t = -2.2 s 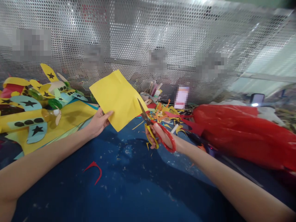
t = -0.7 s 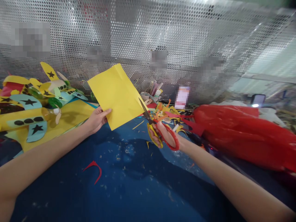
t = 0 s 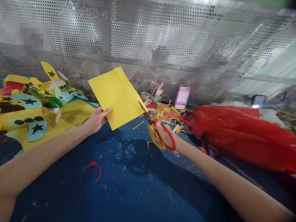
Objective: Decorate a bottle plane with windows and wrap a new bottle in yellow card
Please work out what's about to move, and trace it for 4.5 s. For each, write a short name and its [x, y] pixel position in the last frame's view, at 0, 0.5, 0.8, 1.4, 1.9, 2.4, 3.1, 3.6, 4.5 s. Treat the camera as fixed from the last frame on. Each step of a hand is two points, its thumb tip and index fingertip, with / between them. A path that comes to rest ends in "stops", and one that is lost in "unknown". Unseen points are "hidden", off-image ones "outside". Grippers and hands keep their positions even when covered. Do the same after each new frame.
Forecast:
yellow card sheet: [117, 98] [117, 98] [118, 98] [122, 98] [122, 99] [122, 99] [122, 99] [122, 100] [125, 107]
left hand: [113, 109]/[115, 105] [113, 109]/[115, 106] [115, 111]/[116, 107] [118, 113]/[119, 109] [118, 113]/[120, 110] [118, 114]/[120, 110] [118, 114]/[120, 110] [118, 114]/[119, 110] [120, 115]/[121, 113]
right hand: [151, 123]/[154, 135] [152, 122]/[156, 135] [157, 119]/[156, 136] [157, 122]/[152, 136] [156, 121]/[155, 135] [155, 120]/[154, 135] [152, 120]/[154, 135] stops

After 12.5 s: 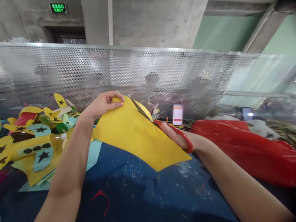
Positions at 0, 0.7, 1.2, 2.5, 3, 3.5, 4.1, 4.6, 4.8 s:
yellow card sheet: [136, 136] [137, 156] [132, 162] [128, 164] [128, 165] [129, 160] [130, 163] [131, 168] [131, 169]
red and yellow scissors: [162, 126] [164, 149] [158, 152] hidden [154, 153] stops
left hand: [125, 103]/[124, 102] [128, 126]/[137, 114] [125, 129]/[136, 116] [122, 130]/[136, 117] [122, 130]/[136, 116] [123, 124]/[135, 110] [123, 125]/[135, 111] [126, 130]/[140, 114] [126, 130]/[140, 115]
right hand: [159, 123]/[146, 136] [159, 152]/[143, 148] [151, 150]/[140, 156] unknown

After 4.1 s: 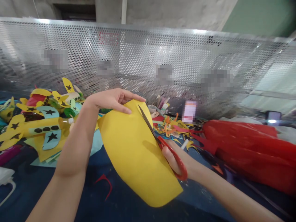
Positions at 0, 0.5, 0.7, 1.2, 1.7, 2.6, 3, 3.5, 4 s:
yellow card sheet: [136, 154] [137, 159] [138, 160] [137, 161] [138, 162] [139, 164] stops
left hand: [132, 114]/[146, 100] [135, 119]/[152, 104] [135, 119]/[152, 105] [136, 119]/[152, 104] [137, 118]/[151, 105] [138, 120]/[153, 107] stops
right hand: [158, 145]/[156, 154] [159, 147]/[157, 155] [158, 145]/[158, 154] [160, 148]/[163, 156] [162, 148]/[159, 155] [162, 149]/[160, 156] [163, 150]/[154, 154] [158, 149]/[154, 156] [159, 147]/[155, 155]

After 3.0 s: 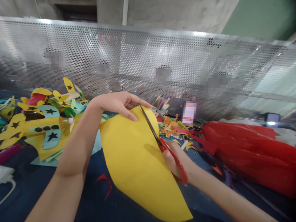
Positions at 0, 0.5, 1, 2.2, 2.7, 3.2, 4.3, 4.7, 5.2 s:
yellow card sheet: [139, 163] [138, 164] [139, 165] [136, 161] [132, 155] hidden [133, 143] [149, 131] [150, 124]
red and yellow scissors: [164, 147] [163, 147] [163, 148] [161, 140] [172, 146] [178, 153] stops
yellow card strip: hidden hidden hidden [148, 119] [152, 126] [154, 122] [185, 137] stops
green plastic bottle: hidden hidden hidden hidden hidden hidden hidden [118, 118] [124, 118]
left hand: [139, 121]/[153, 108] [138, 121]/[154, 108] [139, 122]/[155, 109] [135, 120]/[149, 105] [133, 118]/[144, 107] unknown
right hand: [162, 150]/[154, 154] [158, 149]/[154, 156] [159, 147]/[154, 156] [154, 140]/[163, 153] [166, 140]/[173, 144] [159, 132]/[158, 121] [148, 144]/[141, 135] [156, 130]/[154, 130] [158, 127]/[155, 124]

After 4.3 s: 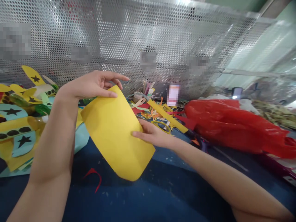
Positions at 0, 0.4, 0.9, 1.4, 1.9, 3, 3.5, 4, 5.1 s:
yellow card sheet: [117, 133] [136, 118] [135, 111] [130, 128] [129, 128] [146, 107] [152, 101] [152, 103] [154, 108]
green plastic bottle: hidden [102, 110] [108, 108] [106, 117] [105, 119] [142, 101] [165, 100] [159, 110] [155, 114]
left hand: [119, 95]/[128, 80] [106, 106]/[103, 97] [111, 111]/[115, 102] [113, 98]/[116, 111] [110, 118]/[115, 117] [141, 101]/[146, 93] [147, 98]/[147, 76] [150, 95]/[151, 96] [152, 98]/[151, 101]
right hand: [133, 132]/[126, 123] [142, 116]/[140, 116] [143, 112]/[141, 110] [136, 126]/[135, 127] [136, 125]/[139, 119] [142, 116]/[151, 99] [158, 102]/[160, 87] [165, 98]/[147, 97] [169, 97]/[144, 100]

